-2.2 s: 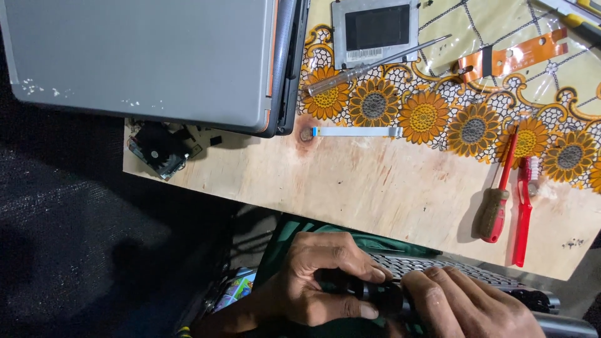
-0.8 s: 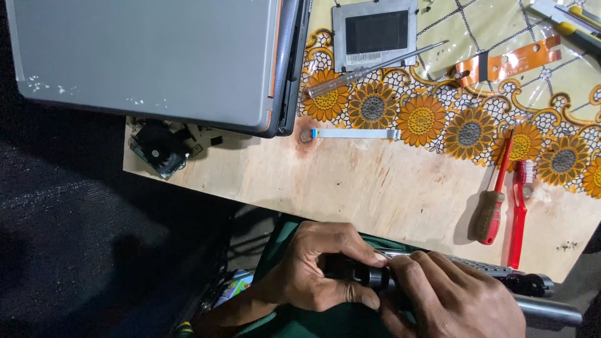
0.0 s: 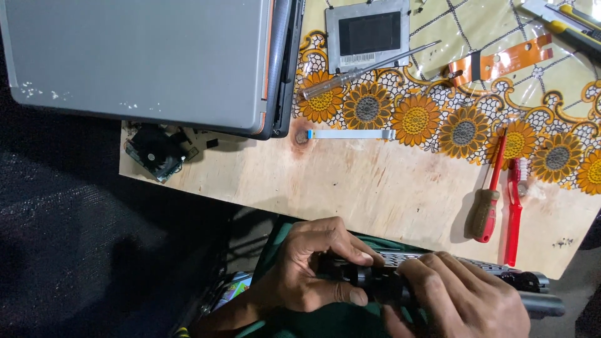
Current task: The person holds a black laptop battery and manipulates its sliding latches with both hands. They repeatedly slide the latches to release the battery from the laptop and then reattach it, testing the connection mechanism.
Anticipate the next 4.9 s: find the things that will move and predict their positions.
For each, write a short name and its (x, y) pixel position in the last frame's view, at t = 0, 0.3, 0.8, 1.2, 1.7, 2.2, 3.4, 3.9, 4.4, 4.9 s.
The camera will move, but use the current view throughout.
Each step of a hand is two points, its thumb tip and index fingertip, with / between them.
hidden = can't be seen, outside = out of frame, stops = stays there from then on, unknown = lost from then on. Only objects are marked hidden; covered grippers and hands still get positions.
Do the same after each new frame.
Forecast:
long black laptop battery: (470, 296) (466, 302) (467, 306) (465, 308) (481, 314) (483, 314) (473, 309) (478, 310) (479, 311) (484, 320)
left hand: (366, 301)/(365, 264) (367, 304)/(364, 268) (367, 311)/(365, 274) (368, 313)/(364, 276) (370, 321)/(366, 287) (370, 322)/(368, 288) (372, 313)/(372, 280) (372, 315)/(371, 284) (376, 319)/(375, 285) (376, 322)/(376, 294)
right hand: (389, 291)/(405, 267) (394, 299)/(407, 276) (388, 304)/(406, 280) (382, 307)/(403, 283) (390, 306)/(407, 289) (386, 307)/(405, 286) (396, 294)/(406, 285) (398, 302)/(409, 283) (403, 306)/(410, 283) (399, 314)/(417, 301)

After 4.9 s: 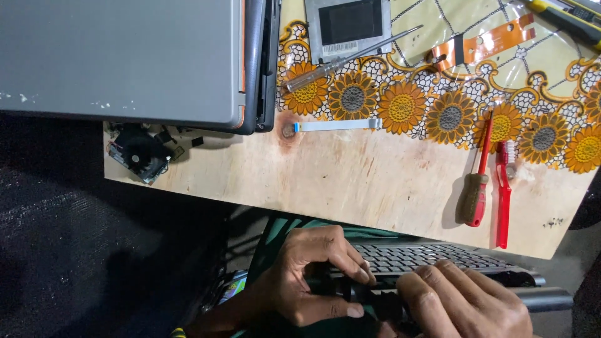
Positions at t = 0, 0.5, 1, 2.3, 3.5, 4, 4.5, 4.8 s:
long black laptop battery: (471, 302) (468, 301) (466, 298) (464, 295) (469, 296) (467, 293) (463, 280) (466, 255)
small black laptop: (423, 262) (423, 262) (421, 260) (417, 259) (418, 260) (418, 257) (419, 254) (413, 252)
left hand: (363, 311)/(364, 283) (366, 311)/(364, 280) (362, 305)/(366, 277) (363, 299)/(369, 283) (364, 299)/(372, 277) (362, 293)/(372, 276) (363, 275)/(371, 254) (362, 243)/(373, 219)
right hand: (387, 302)/(406, 288) (381, 300)/(397, 279) (389, 292)/(396, 280) (376, 302)/(392, 275) (384, 296)/(399, 276) (391, 287)/(398, 279) (369, 274)/(390, 256) (377, 240)/(402, 225)

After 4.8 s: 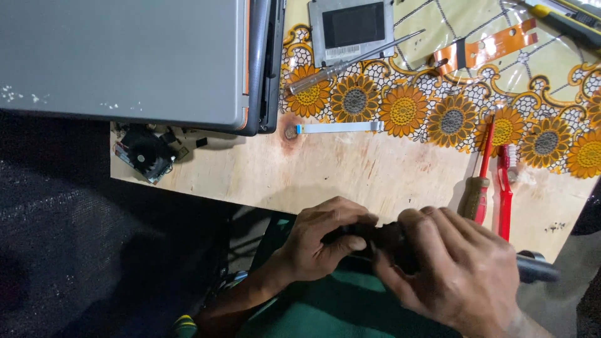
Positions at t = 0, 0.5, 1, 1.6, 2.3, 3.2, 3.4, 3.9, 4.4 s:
long black laptop battery: (465, 255) (572, 120) (451, 172) (433, 169) (444, 200) (411, 201) (405, 199) (414, 200) (417, 198)
small black laptop: (413, 252) (410, 223) (399, 209) (410, 216) (424, 230) (407, 231) (401, 228) (407, 228) (412, 226)
left hand: (363, 242)/(374, 219) (362, 173)/(370, 162) (330, 151)/(339, 144) (332, 149)/(353, 133) (369, 200)/(355, 186) (319, 199)/(321, 184) (316, 196)/(317, 181) (326, 197)/(329, 184) (341, 192)/(336, 189)
right hand: (377, 240)/(403, 225) (470, 166)/(584, 99) (371, 165)/(368, 128) (370, 167)/(366, 133) (383, 213)/(380, 171) (493, 252)/(513, 193) (482, 252)/(502, 212) (499, 252)/(513, 227) (502, 249)/(514, 213)

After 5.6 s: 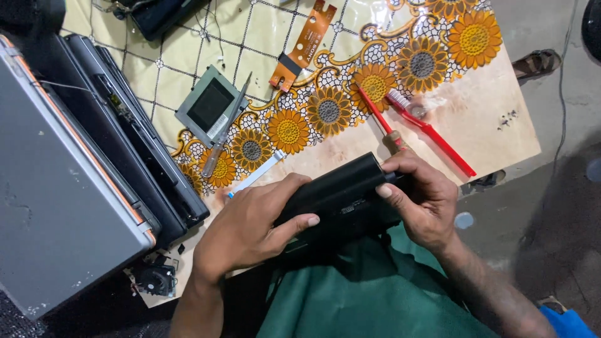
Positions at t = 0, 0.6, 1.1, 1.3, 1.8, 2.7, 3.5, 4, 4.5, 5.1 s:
long black laptop battery: (305, 199) (310, 188) (276, 139) (267, 155) (263, 170) (257, 178) (267, 178) (270, 190) (281, 206) (274, 181)
small black laptop: (333, 228) (334, 224) (333, 226) (336, 224) (336, 225) (336, 222) (337, 223) (331, 212) (325, 210) (317, 216)
left hand: (315, 218)/(308, 188) (312, 211)/(308, 189) (279, 223)/(254, 135) (275, 244)/(250, 137) (271, 261)/(251, 153) (269, 266)/(260, 160) (265, 274)/(254, 156) (257, 285)/(275, 169) (255, 301)/(289, 184) (265, 259)/(256, 170)
right hand: (383, 187)/(386, 166) (382, 188)/(387, 164) (381, 184)/(381, 160) (380, 183)/(380, 159) (380, 182)/(380, 160) (380, 181)/(380, 159) (381, 182)/(381, 158) (362, 149)/(361, 131) (354, 144)/(353, 119) (345, 146)/(346, 124)

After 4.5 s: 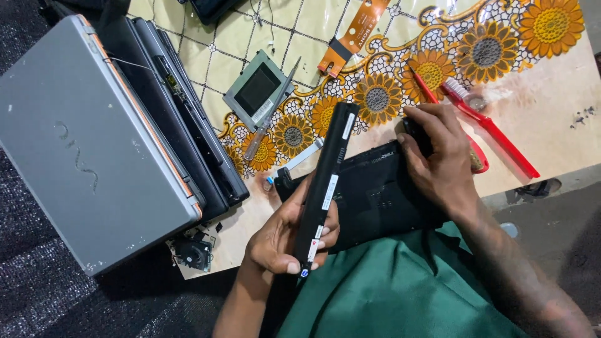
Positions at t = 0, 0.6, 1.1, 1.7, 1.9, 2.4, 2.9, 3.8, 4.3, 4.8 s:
long black laptop battery: (325, 190) (320, 164) (346, 145) (340, 146) (335, 149) (339, 144) (341, 143) (335, 149) (327, 146) (323, 141)
small black laptop: (366, 199) (358, 205) (352, 197) (343, 195) (340, 195) (339, 193) (340, 193) (345, 193) (343, 190) (340, 188)
left hand: (297, 279)/(333, 169) (306, 241)/(302, 152) (293, 197)/(308, 159) (284, 182)/(295, 147) (289, 182)/(291, 149) (280, 180)/(298, 146) (283, 180)/(295, 149) (285, 181)/(295, 153) (282, 175)/(288, 152) (276, 176)/(285, 149)
right hand: (403, 133)/(405, 106) (393, 134)/(397, 111) (391, 129)/(381, 104) (374, 152)/(367, 121) (369, 155)/(354, 125) (373, 141)/(360, 116) (371, 129)/(366, 113) (363, 141)/(356, 123) (349, 139)/(344, 122) (350, 133)/(347, 115)

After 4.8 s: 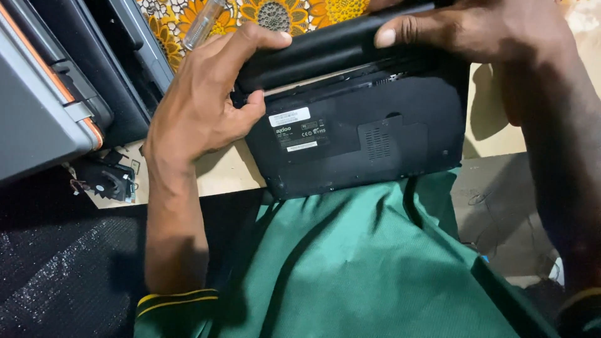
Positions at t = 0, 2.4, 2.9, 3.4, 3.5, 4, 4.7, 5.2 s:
long black laptop battery: (343, 43) (339, 70) (343, 71) (345, 72) (346, 73) (348, 80) (344, 95) (347, 101)
small black laptop: (362, 130) (348, 135) (351, 137) (353, 137) (353, 138) (355, 143) (354, 155) (357, 161)
left hand: (256, 92)/(283, 45) (269, 111)/(278, 69) (266, 110)/(283, 67) (267, 113)/(289, 57) (262, 114)/(286, 59) (257, 123)/(289, 73) (263, 137)/(288, 87) (267, 141)/(292, 94)

